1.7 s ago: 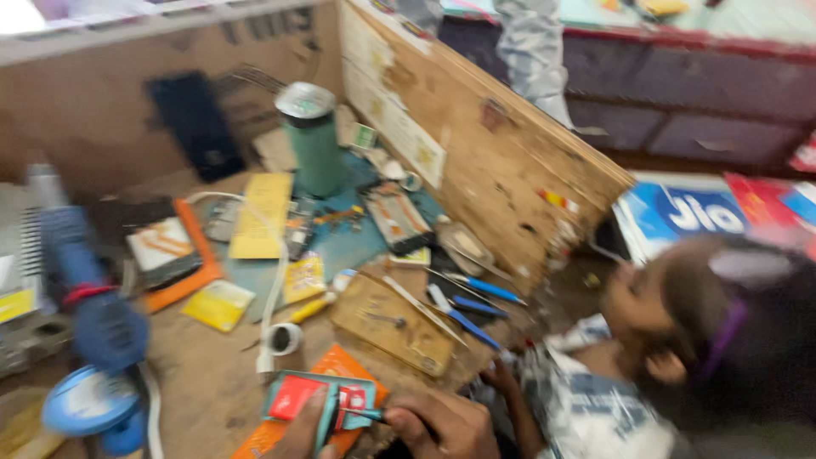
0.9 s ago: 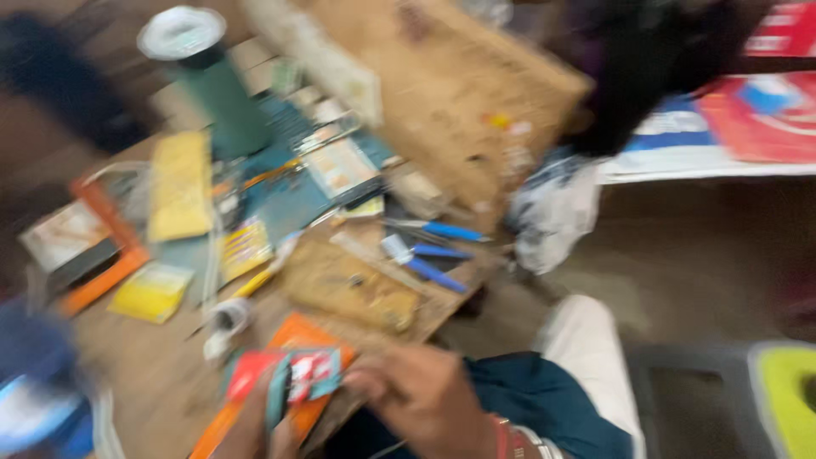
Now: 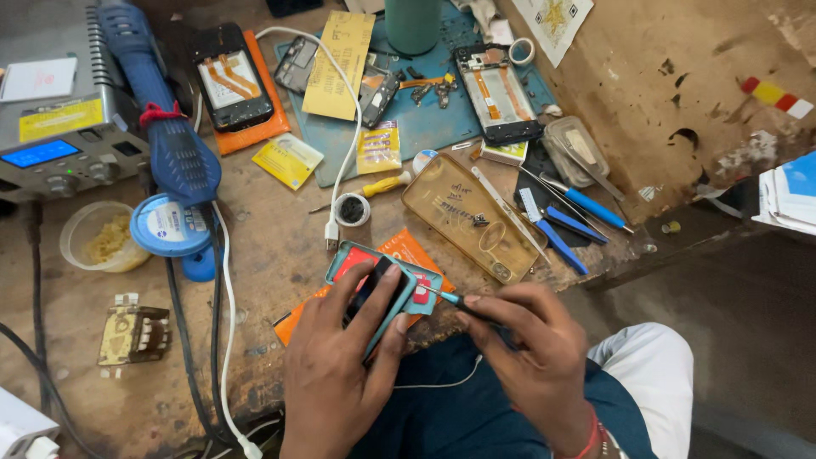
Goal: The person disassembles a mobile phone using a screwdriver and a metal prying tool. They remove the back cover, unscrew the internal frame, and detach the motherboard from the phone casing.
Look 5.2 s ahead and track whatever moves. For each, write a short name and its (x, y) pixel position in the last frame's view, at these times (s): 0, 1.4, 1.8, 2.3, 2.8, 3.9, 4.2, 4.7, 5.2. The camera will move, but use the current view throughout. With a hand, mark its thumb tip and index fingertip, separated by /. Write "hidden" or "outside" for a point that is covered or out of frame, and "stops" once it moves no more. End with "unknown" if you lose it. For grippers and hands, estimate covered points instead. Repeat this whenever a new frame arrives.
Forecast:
black and teal keypad phone: (380, 303) (356, 319) (370, 311) (365, 302) (341, 298) (318, 297) (306, 309) (318, 301) (316, 304)
black and teal precision screwdriver: (474, 307) (448, 347) (451, 346) (436, 338) (411, 327) (386, 323) (383, 328) (392, 328) (384, 331)
left hand: (401, 325)/(394, 276) (326, 314)/(348, 271) (359, 322)/(359, 275) (357, 319)/(354, 272) (339, 315)/(329, 267) (315, 320)/(302, 271) (305, 331)/(286, 282) (317, 327)/(296, 277) (315, 326)/(294, 278)
right hand: (466, 320)/(471, 297) (451, 361)/(460, 335) (443, 362)/(440, 336) (426, 347)/(434, 320) (403, 337)/(411, 317) (376, 337)/(386, 312) (373, 333)/(386, 310) (375, 329)/(397, 314) (374, 339)/(392, 319)

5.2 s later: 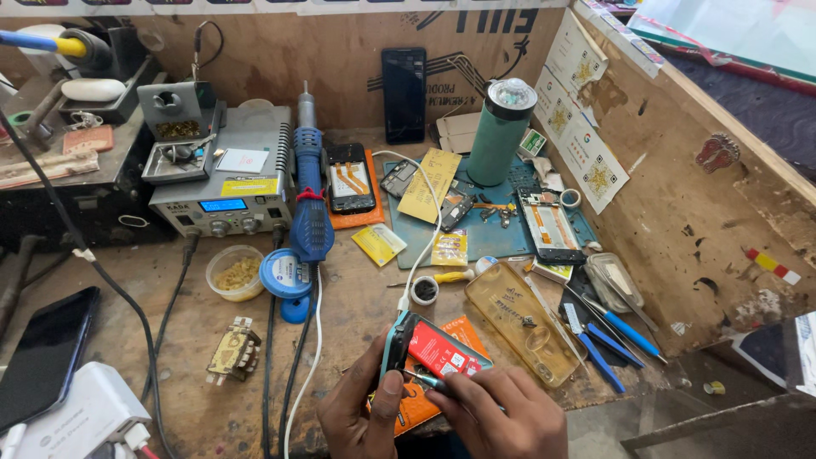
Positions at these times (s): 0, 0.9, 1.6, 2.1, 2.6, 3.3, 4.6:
black and teal precision screwdriver: (449, 390) (454, 389) (454, 389) (457, 386) (455, 388) (462, 371) (475, 352)
right hand: (439, 395)/(458, 380) (438, 392)/(459, 375) (440, 388)/(460, 375) (440, 388)/(462, 362) (437, 390)/(460, 364) (453, 387)/(467, 359) (427, 372)/(460, 376)

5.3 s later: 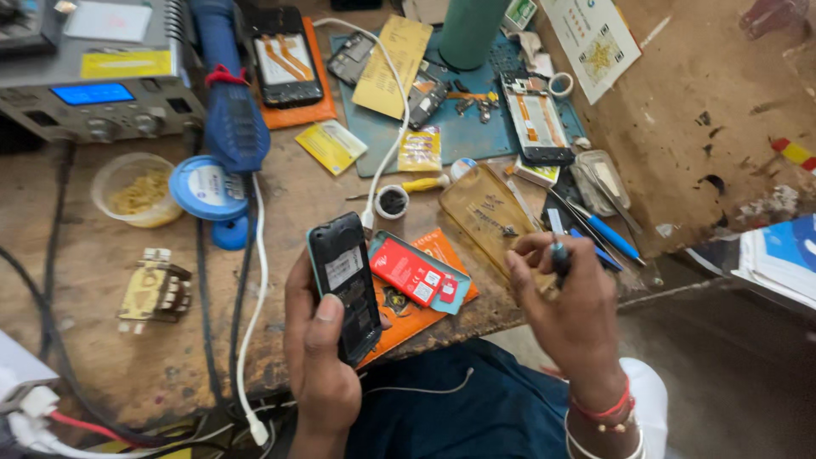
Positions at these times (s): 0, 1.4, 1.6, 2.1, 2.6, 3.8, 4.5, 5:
black and teal keypad phone: (345, 288) (362, 297) (365, 294) (369, 292) (363, 288) (365, 290) (371, 287) (371, 292)
black and teal precision screwdriver: (560, 259) (424, 333) (429, 332) (427, 329) (424, 335) (433, 333) stops
left hand: (328, 302)/(325, 240) (336, 330)/(358, 245) (338, 329)/(356, 240) (362, 328)/(357, 240) (362, 322)/(346, 239) (357, 331)/(346, 239) (359, 332)/(352, 239) (358, 331)/(355, 238)
right hand: (508, 257)/(544, 256) (424, 345)/(422, 316) (418, 339)/(428, 314) (418, 339)/(436, 315) (406, 343)/(431, 317) (405, 341)/(438, 316) (409, 330)/(435, 312) (408, 331)/(436, 317)

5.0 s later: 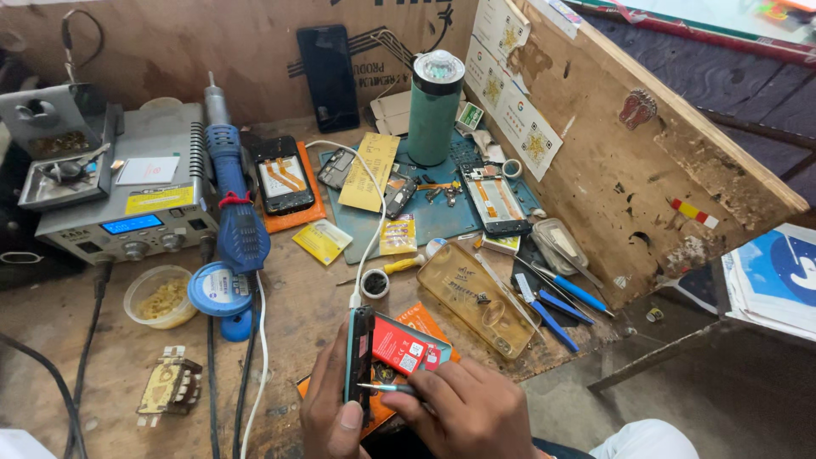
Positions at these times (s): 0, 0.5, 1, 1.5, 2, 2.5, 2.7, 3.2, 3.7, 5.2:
black and teal keypad phone: (360, 365) (358, 363) (357, 365) (357, 362) (356, 362) (353, 351) (360, 336) (364, 333) (361, 335) (349, 343)
black and teal precision screwdriver: (414, 391) (414, 388) (411, 389) (413, 383) (412, 380) (408, 376) (409, 367) (411, 363) (432, 357) (505, 320)
left hand: (348, 400)/(345, 319) (344, 397)/(343, 318) (347, 396)/(344, 321) (342, 391)/(342, 317) (341, 386)/(343, 316) (352, 375)/(341, 327) (354, 368)/(346, 319) (355, 379)/(348, 313) (349, 370)/(346, 314) (350, 371)/(323, 350)
right hand: (393, 397)/(416, 382) (391, 396)/(414, 378) (398, 401)/(414, 381) (396, 401)/(421, 367) (398, 392)/(418, 364) (397, 388)/(414, 361) (396, 379)/(412, 354) (399, 377)/(408, 343) (401, 361)/(419, 357) (499, 335)/(498, 343)

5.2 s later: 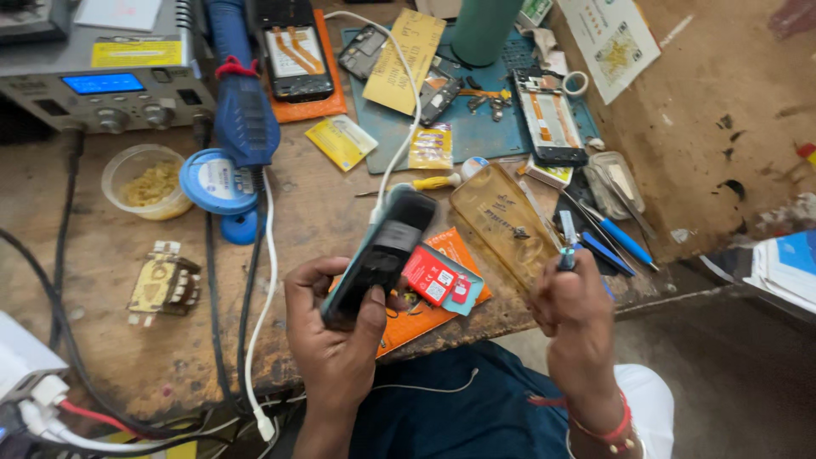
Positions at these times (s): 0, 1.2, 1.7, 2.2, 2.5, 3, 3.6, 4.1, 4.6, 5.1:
black and teal keypad phone: (379, 259) (395, 325) (399, 321) (399, 324) (407, 334) (403, 336) (403, 327) stops
black and teal precision screwdriver: (566, 261) (485, 316) (494, 314) (494, 314) (496, 323) (490, 318) (501, 317) (497, 319) (501, 312) (493, 308)
left hand: (378, 290)/(348, 263) (400, 334)/(397, 282) (403, 332)/(400, 278) (408, 334)/(407, 280) (414, 352)/(412, 292) (410, 355)/(408, 294) (411, 340)/(409, 288) (411, 337)/(405, 283) stops
right hand: (558, 277)/(548, 284) (498, 327)/(501, 298) (487, 333)/(505, 299) (482, 331)/(504, 301) (476, 330)/(491, 311) (482, 320)/(495, 302) (479, 323)/(504, 300) (474, 326)/(502, 301) (481, 321)/(507, 298) (485, 312)/(502, 297)

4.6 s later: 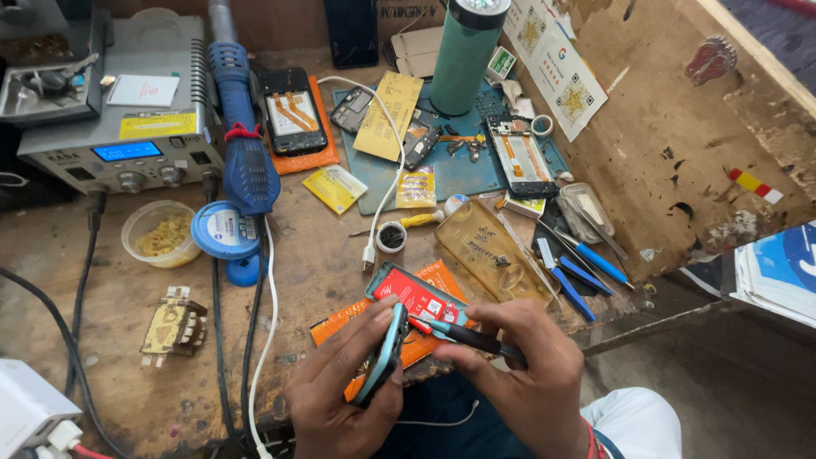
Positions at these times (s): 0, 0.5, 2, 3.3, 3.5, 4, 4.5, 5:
black and teal keypad phone: (384, 354) (386, 357) (390, 335) (404, 328) (421, 331) (417, 337) (452, 350) (436, 352)
black and teal precision screwdriver: (472, 338) (466, 336) (479, 330) (484, 322) (499, 320) (514, 339) (515, 352) (539, 353)
left hand: (394, 366)/(383, 315) (394, 365)/(384, 314) (404, 340)/(390, 296) (413, 341)/(406, 296) (430, 348)/(424, 299) (423, 347)/(420, 304) (448, 353)/(452, 318) (431, 339)/(439, 309)
right hand: (454, 348)/(476, 325) (458, 339)/(473, 325) (457, 337)/(480, 294) (472, 328)/(479, 307) (490, 335)/(493, 310) (502, 350)/(504, 323) (505, 362)/(506, 336) (528, 365)/(534, 337)

